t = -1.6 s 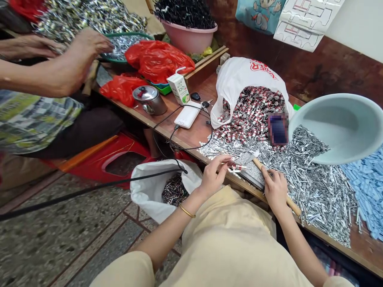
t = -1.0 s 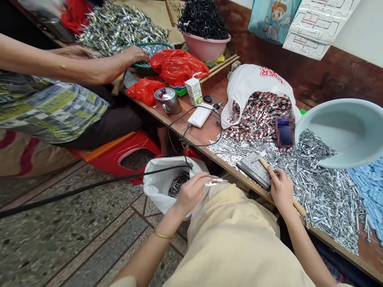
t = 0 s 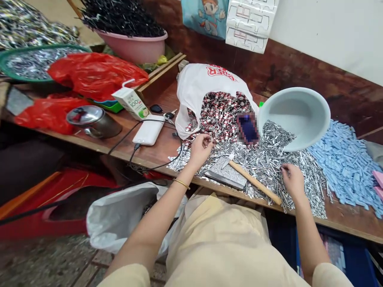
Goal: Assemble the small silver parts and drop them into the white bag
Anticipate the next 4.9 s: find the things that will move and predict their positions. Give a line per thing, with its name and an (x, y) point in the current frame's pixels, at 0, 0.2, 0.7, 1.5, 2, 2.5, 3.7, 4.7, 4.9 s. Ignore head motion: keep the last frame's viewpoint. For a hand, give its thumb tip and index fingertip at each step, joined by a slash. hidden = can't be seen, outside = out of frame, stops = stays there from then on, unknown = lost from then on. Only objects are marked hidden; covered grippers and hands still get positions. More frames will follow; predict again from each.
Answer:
red and silver metal clip: (209, 142) (207, 147) (215, 163) (211, 171) (216, 175) (215, 176) (216, 188) (209, 182) (204, 182)
small silver lever part: hidden hidden (273, 160) (272, 160) (219, 172) (218, 172) hidden hidden hidden
left hand: (213, 143)/(211, 139) (209, 144)/(206, 142) (218, 165)/(217, 162) (210, 171)/(211, 172) (214, 175)/(216, 173) (213, 177)/(215, 175) (211, 191)/(218, 189) (207, 180)/(206, 181) (204, 179)/(202, 181)
right hand: (279, 168)/(277, 167) (276, 160)/(277, 162) (275, 161)/(274, 163) (273, 159)/(273, 161) (224, 169)/(221, 173) (220, 172)/(218, 175) (222, 189)/(217, 187) (250, 157)/(250, 160) (251, 157)/(251, 160)

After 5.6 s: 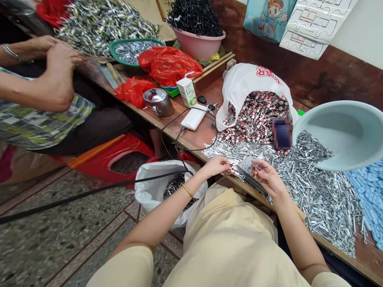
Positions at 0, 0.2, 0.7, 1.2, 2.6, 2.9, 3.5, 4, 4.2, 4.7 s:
wooden-handled hammer: (281, 190) (281, 190) (281, 190) (281, 190) (281, 190) (276, 184) (268, 191) (271, 192) stops
thin silver pin: (253, 162) (256, 162) (235, 166) (232, 165) hidden hidden hidden hidden hidden hidden
right hand: (256, 169)/(252, 162) (256, 171)/(252, 163) (238, 166)/(237, 167) (234, 165)/(232, 168) (240, 165)/(239, 162) (275, 184)/(276, 184) (264, 188)/(254, 173) stops

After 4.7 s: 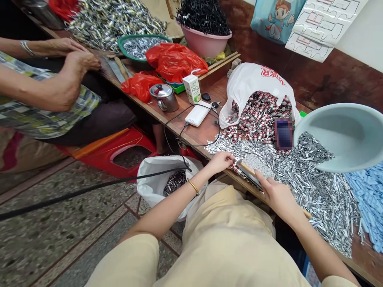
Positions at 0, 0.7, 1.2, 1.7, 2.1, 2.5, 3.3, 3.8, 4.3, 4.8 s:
wooden-handled hammer: (272, 188) (285, 180) stops
red and silver metal clip: (236, 167) (244, 164) (247, 168) (246, 168) (249, 168) (250, 168) (249, 171) (254, 174) (239, 171) (232, 167)
small silver lever part: hidden (287, 169) (264, 159) (248, 166) (251, 168) hidden hidden hidden hidden hidden
thin silver pin: hidden hidden hidden hidden hidden hidden hidden hidden (296, 166) (272, 170)
left hand: (233, 163)/(234, 163) (240, 164)/(244, 163) (245, 167)/(248, 166) (244, 167)/(248, 166) (245, 166)/(249, 167) (245, 168)/(249, 169) (244, 169)/(250, 168) (252, 171)/(252, 172) (240, 166)/(236, 166) (232, 164)/(230, 166)
right hand: (265, 186)/(256, 171) (291, 170)/(290, 171) (271, 164)/(266, 164) (249, 165)/(247, 169) (250, 168)/(248, 167) (255, 170)/(251, 168) (253, 173)/(249, 171) (262, 174)/(258, 174) (298, 167)/(295, 169) (274, 171)/(273, 172)

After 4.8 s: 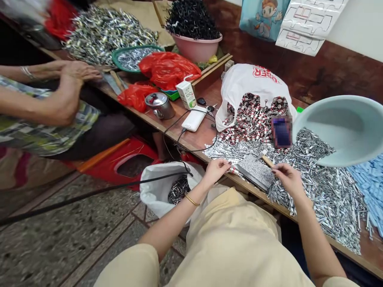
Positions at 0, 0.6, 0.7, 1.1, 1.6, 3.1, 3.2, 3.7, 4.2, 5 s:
wooden-handled hammer: (279, 173) (279, 173) (279, 173) (279, 173) (286, 178) (274, 185) (274, 185) (281, 181) (287, 179) (287, 179)
red and silver metal clip: (232, 168) (233, 168) (233, 168) (233, 169) (234, 167) (234, 168) (234, 167) (233, 167) (243, 164) (242, 166)
thin silver pin: (272, 169) (235, 165) (235, 165) hidden hidden hidden hidden hidden hidden hidden
small silver lever part: hidden hidden hidden hidden hidden hidden hidden hidden (301, 165) (245, 164)
left hand: (232, 165)/(229, 168) (232, 165)/(231, 167) (232, 164)/(230, 167) (232, 164)/(231, 167) (234, 166)/(231, 166) (231, 165)/(234, 166) (232, 165)/(235, 166) (233, 162)/(235, 160) (244, 165)/(244, 163) (241, 168)/(243, 163)
right hand: (274, 170)/(273, 170) (236, 167)/(234, 169) (235, 167)/(234, 169) (238, 171)/(232, 171) (275, 172)/(276, 169) (262, 180)/(252, 166) (262, 180)/(251, 166) (269, 175)/(261, 163) (306, 167)/(302, 166) (249, 166)/(244, 168)

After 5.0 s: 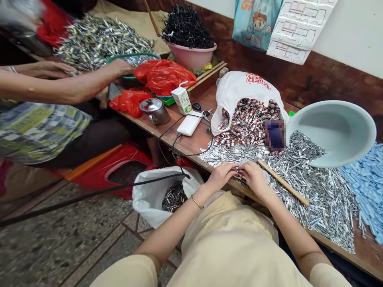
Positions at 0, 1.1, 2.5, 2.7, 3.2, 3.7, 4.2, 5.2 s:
red and silver metal clip: (238, 170) (244, 178) (231, 171) (229, 171) (230, 172) (239, 179) (241, 184) (232, 187)
left hand: (236, 171)/(239, 167) (241, 177)/(245, 179) (227, 168)/(227, 170) (227, 168)/(227, 170) (226, 168)/(227, 170) (234, 176)/(238, 176) (237, 181)/(240, 183) (231, 179)/(229, 182)
right hand: (244, 169)/(240, 171) (249, 179)/(244, 176) (240, 168)/(236, 168) (232, 165)/(229, 168) (239, 167)/(235, 168) (244, 180)/(241, 176) (248, 186)/(243, 182) (249, 176)/(246, 177)

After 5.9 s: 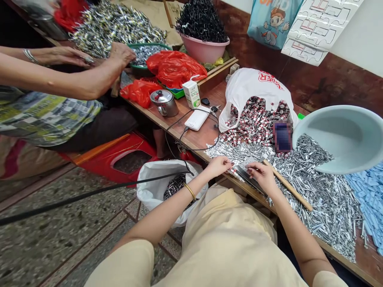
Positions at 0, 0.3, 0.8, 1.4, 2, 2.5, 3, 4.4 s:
right hand: (250, 168)/(246, 167) (238, 165)/(236, 166) (239, 166)/(236, 166) (238, 166)/(236, 162) (237, 166)/(235, 168) (239, 167)/(236, 167) (241, 166)/(238, 166) (239, 166)/(239, 165)

